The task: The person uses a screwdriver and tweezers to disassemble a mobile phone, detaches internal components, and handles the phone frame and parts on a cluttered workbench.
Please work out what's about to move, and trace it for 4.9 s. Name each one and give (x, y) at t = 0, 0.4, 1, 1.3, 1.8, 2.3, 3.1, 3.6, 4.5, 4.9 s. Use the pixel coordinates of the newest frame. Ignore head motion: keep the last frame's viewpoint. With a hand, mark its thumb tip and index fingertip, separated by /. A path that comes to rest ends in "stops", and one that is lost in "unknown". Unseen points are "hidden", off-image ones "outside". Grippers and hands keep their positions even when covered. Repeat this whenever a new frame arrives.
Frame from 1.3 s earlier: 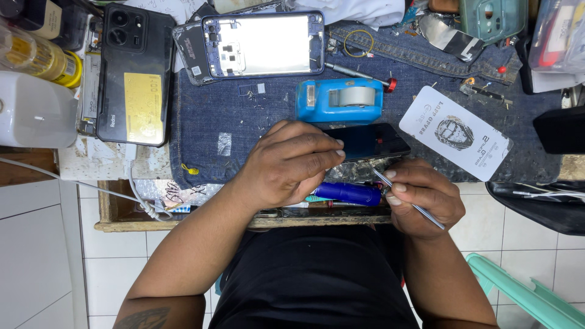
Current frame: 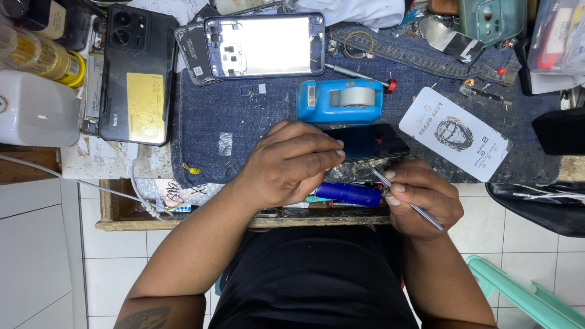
black Oppo phone: (358, 143) (357, 144) (357, 144) (358, 145) (355, 145) (352, 151) stops
metal tweezers: (409, 199) (408, 200) (407, 200) (408, 201) (422, 197) (469, 174) (478, 154) (511, 142) (491, 138) (483, 143)
left hand: (331, 166)/(342, 159) (331, 167)/(341, 158) (332, 168)/(341, 159) (332, 168)/(341, 159) (329, 169)/(340, 163) (332, 188)/(342, 178) (266, 116)/(263, 122) (255, 111)/(256, 128) (237, 134)/(245, 140) (268, 136)/(266, 146)
right hand: (387, 194)/(394, 188) (387, 193)/(394, 186) (386, 195)/(393, 187) (386, 194)/(393, 187) (411, 201)/(419, 188) (460, 177)/(473, 162) (474, 155)/(474, 143) (500, 134)/(511, 123) (476, 132)/(482, 123) (468, 129)/(474, 120)

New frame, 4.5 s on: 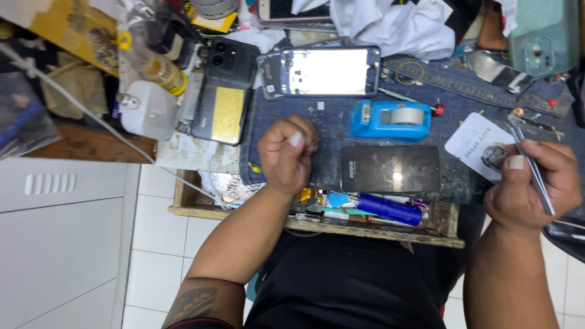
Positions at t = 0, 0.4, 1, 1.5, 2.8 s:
metal tweezers: (533, 169) (523, 172) (556, 173) (571, 176) (563, 161)
left hand: (296, 138)/(301, 145) (320, 143)/(317, 153) (331, 149)/(323, 157) stops
right hand: (516, 161)/(523, 154) (507, 158)/(514, 150) (538, 157)/(544, 146) (562, 163)/(565, 153) (546, 143)/(566, 132)

